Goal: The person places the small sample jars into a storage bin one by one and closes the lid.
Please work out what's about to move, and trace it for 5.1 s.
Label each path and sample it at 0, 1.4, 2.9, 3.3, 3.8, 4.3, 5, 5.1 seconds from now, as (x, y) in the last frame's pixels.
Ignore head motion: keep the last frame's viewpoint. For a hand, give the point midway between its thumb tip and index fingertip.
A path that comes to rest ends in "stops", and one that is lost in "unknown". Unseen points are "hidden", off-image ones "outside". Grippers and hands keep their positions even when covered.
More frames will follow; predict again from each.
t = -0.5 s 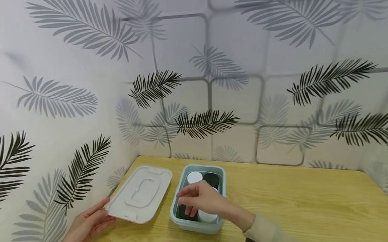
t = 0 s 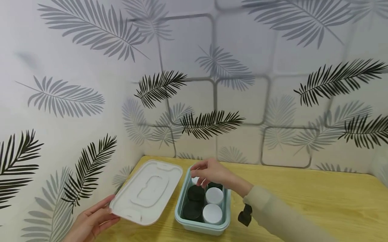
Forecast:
white plastic bin lid: (149, 192) (169, 185) (178, 182) (177, 181) (175, 178) (169, 174) (166, 169) (167, 169)
left hand: (121, 195) (140, 187) (154, 191) (159, 194) (163, 193) (155, 191) stops
right hand: (192, 168) (201, 159) (205, 156) (205, 155) (204, 154) (202, 153) (192, 140) (191, 139)

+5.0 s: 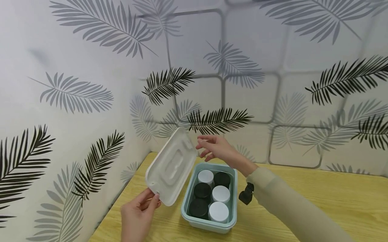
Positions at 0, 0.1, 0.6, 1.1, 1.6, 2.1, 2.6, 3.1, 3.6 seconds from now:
white plastic bin lid: (173, 166) (174, 166) (184, 166) (195, 174) (201, 185) (208, 187) stops
left hand: (162, 185) (164, 185) (171, 187) (186, 193) (179, 184) (186, 198) (190, 200) (192, 198) (190, 196)
right hand: (199, 138) (198, 137) (201, 138) (213, 151) (220, 159) (224, 159) (230, 163) stops

